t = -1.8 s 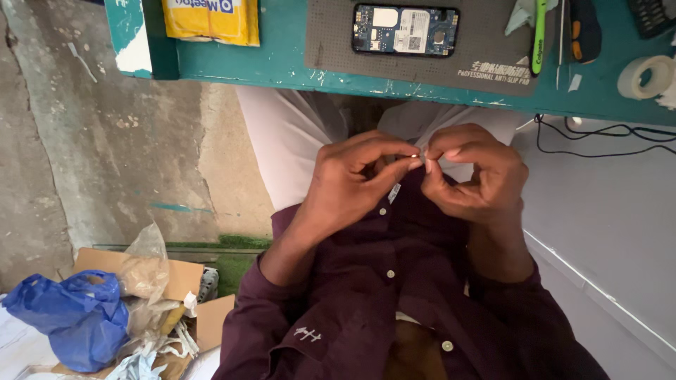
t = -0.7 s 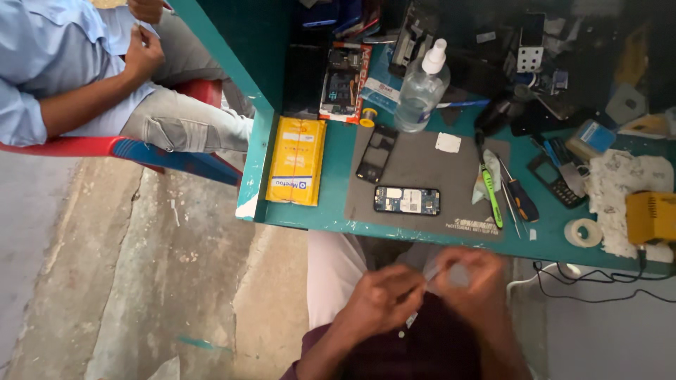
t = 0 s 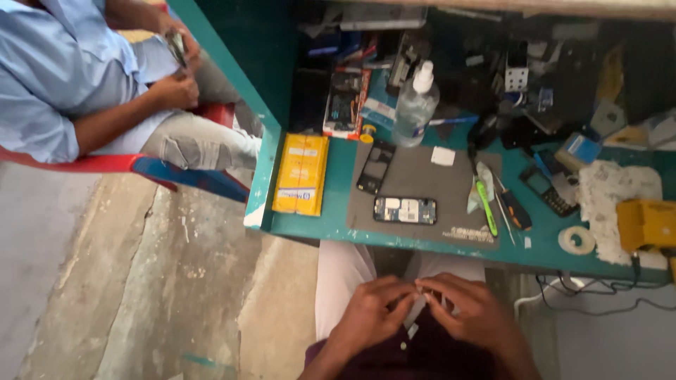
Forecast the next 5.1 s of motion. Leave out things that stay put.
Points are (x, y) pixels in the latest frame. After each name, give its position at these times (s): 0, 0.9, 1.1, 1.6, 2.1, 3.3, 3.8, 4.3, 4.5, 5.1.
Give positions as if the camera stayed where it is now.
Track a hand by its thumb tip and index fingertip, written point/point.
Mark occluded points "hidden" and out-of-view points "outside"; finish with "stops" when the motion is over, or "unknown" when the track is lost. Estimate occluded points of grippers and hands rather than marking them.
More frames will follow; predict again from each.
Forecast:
tiny wired component: (416, 289) (420, 154) (421, 147) (419, 139) (426, 148) hidden (399, 184) (400, 192) stops
left hand: (413, 297)/(416, 289) (412, 160)/(412, 148) (414, 152)/(414, 144) (412, 145)/(411, 136) (422, 150)/(425, 139) (369, 198)/(372, 184) (392, 190)/(390, 180) (395, 197)/(396, 184) stops
right hand: (428, 301)/(420, 283) (424, 154)/(425, 154) (427, 148)/(422, 149) (427, 146)/(421, 144) (432, 152)/(431, 147) (479, 135)/(481, 140) (412, 180)/(410, 169) (405, 184)/(414, 179) (402, 183)/(414, 179) (447, 152)/(455, 150)

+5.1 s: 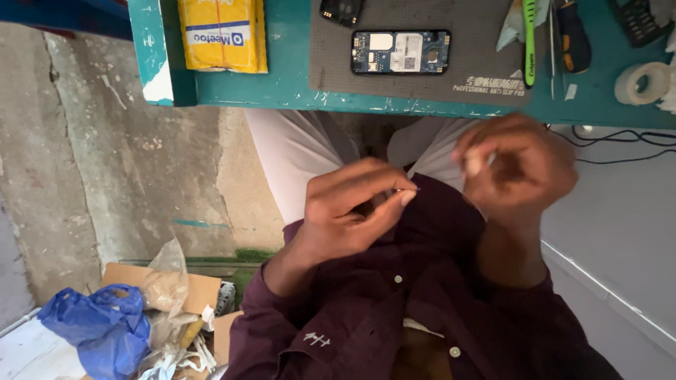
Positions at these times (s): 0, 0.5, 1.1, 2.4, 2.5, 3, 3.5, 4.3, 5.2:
tiny wired component: (413, 190) (418, 197) (418, 198) (420, 192) (421, 193) (423, 196) (433, 211) (437, 217) (356, 182)
left hand: (409, 193)/(407, 182) (414, 199)/(416, 188) (416, 202)/(417, 188) (423, 196)/(418, 181) (423, 197)/(419, 180) (425, 200)/(421, 183) (436, 215)/(433, 198) (440, 219)/(435, 203) (360, 168)/(360, 161)
right hand: (463, 143)/(471, 141) (425, 189)/(434, 178) (427, 195)/(455, 180) (424, 192)/(460, 176) (425, 189)/(461, 174) (427, 190)/(467, 176) (444, 201)/(498, 179) (446, 211)/(505, 176) (451, 206)/(500, 156)

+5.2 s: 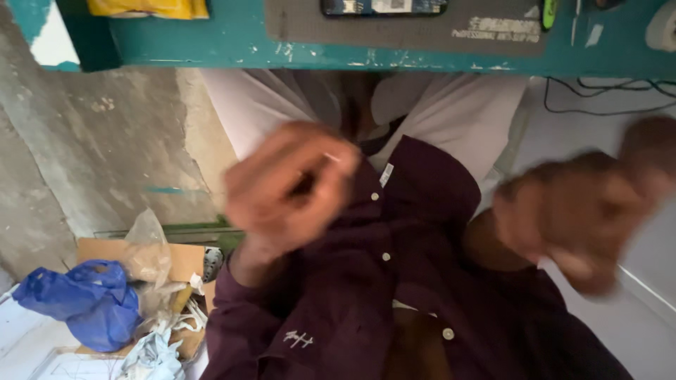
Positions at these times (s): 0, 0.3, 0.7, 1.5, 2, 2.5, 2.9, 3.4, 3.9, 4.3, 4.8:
opened phone with blue circuit board: (383, 6) (383, 6) (383, 6) (383, 6) (383, 6) (383, 6) (383, 6) outside outside outside outside
tiny wired component: (336, 158) (408, 182) (413, 182) (416, 173) (418, 168) (417, 80) hidden hidden hidden hidden hidden
left hand: (340, 140)/(339, 131) (407, 180)/(403, 165) (416, 181)/(410, 163) (418, 171)/(410, 157) (418, 172)/(412, 160) (402, 87)/(409, 71) (366, 56)/(369, 41) (377, 22)/(378, 3) (392, 18)/outside outside outside
right hand: (453, 178)/(521, 117) (453, 180)/(522, 112) (442, 185)/(525, 134) (430, 163)/(519, 148) (430, 151)/(503, 152) (415, 112)/(419, 94) (394, 46)/outside (382, 33)/outside (396, 47)/outside (418, 24)/outside (419, 15)/outside

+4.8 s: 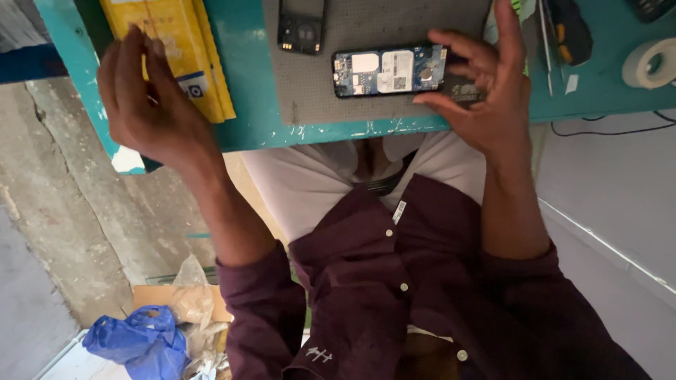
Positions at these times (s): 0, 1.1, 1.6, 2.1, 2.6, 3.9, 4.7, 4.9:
opened phone with blue circuit board: (389, 71) (384, 74) (385, 77) (379, 88) (369, 95) (291, 79) (357, 103) (355, 102)
clear spray bottle: hidden hidden hidden hidden hidden (442, 14) (436, 159) (429, 144)
left hand: (148, 45)/(130, 30) outside (387, 105)/(362, 53) (393, 109)/(368, 58) (390, 114)/(366, 56) (331, 86)/(290, 54) (375, 105)/(358, 49) (364, 103)/(353, 46)
right hand: (412, 94)/outside (407, 97)/(474, 15) (405, 102)/(475, 12) (494, 40)/outside (476, 49)/(487, 20) outside (412, 161)/(440, 110) (407, 146)/(425, 92)

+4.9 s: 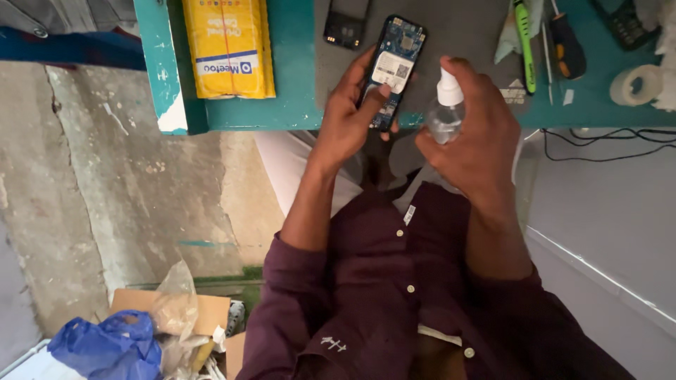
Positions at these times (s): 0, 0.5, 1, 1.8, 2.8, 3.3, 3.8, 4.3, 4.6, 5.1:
opened phone with blue circuit board: (392, 72) (390, 70) (390, 71) (387, 70) (380, 69) (379, 70) (378, 62) (378, 56) (379, 58) (386, 49)
clear spray bottle: (446, 117) (418, 126) (415, 128) (411, 127) (407, 127) (442, 125) hidden hidden hidden hidden
green and black toothbrush: (523, 26) (523, 26) (523, 26) (523, 26) (523, 26) (523, 26) (523, 26) (525, 7) outside (519, 31)
left hand: (388, 89)/(381, 43) (368, 80)/(375, 39) (367, 78)/(374, 41) (360, 74)/(373, 38) (349, 74)/(364, 37) (350, 74)/(363, 39) (358, 71)/(359, 34) (360, 66)/(362, 30) (364, 67)/(365, 31) (376, 62)/(376, 29)
right hand: (423, 124)/(449, 67) (405, 128)/(408, 84) (403, 126)/(406, 84) (398, 126)/(401, 84) (399, 122)/(400, 82) (422, 126)/(454, 71) unknown

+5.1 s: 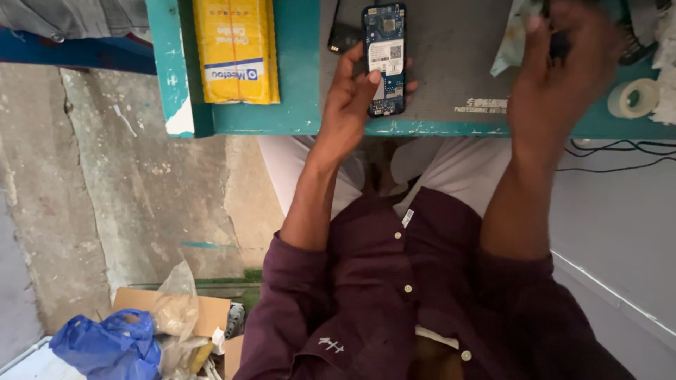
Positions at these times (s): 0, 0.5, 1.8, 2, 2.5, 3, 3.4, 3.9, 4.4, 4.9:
opened phone with blue circuit board: (384, 60) (408, 59) (411, 73) (415, 80) (415, 70) (410, 65) (417, 69) (412, 62) (412, 67) (407, 70)
green and black toothbrush: (506, 44) (500, 79) (478, 52) (483, 55) (498, 49) (485, 49) (492, 62) (484, 57) (521, 94) (493, 84)
left hand: (375, 72)/(376, 42) (398, 72)/(398, 41) (401, 78)/(403, 54) (402, 81)/(403, 58) (403, 78)/(405, 51) (402, 79)/(403, 52) (402, 75)/(401, 47) (403, 76)/(402, 48) (402, 80)/(399, 49) (400, 85)/(394, 54)
right hand: (532, 35)/(537, 24) (457, 84)/(453, 77) (419, 91)/(445, 31) (418, 95)/(453, 31) (417, 99)/(453, 26) (416, 99)/(462, 24) (415, 98)/(457, 30) (417, 98)/(461, 29) (450, 101)/(487, 81) (423, 94)/(463, 65)

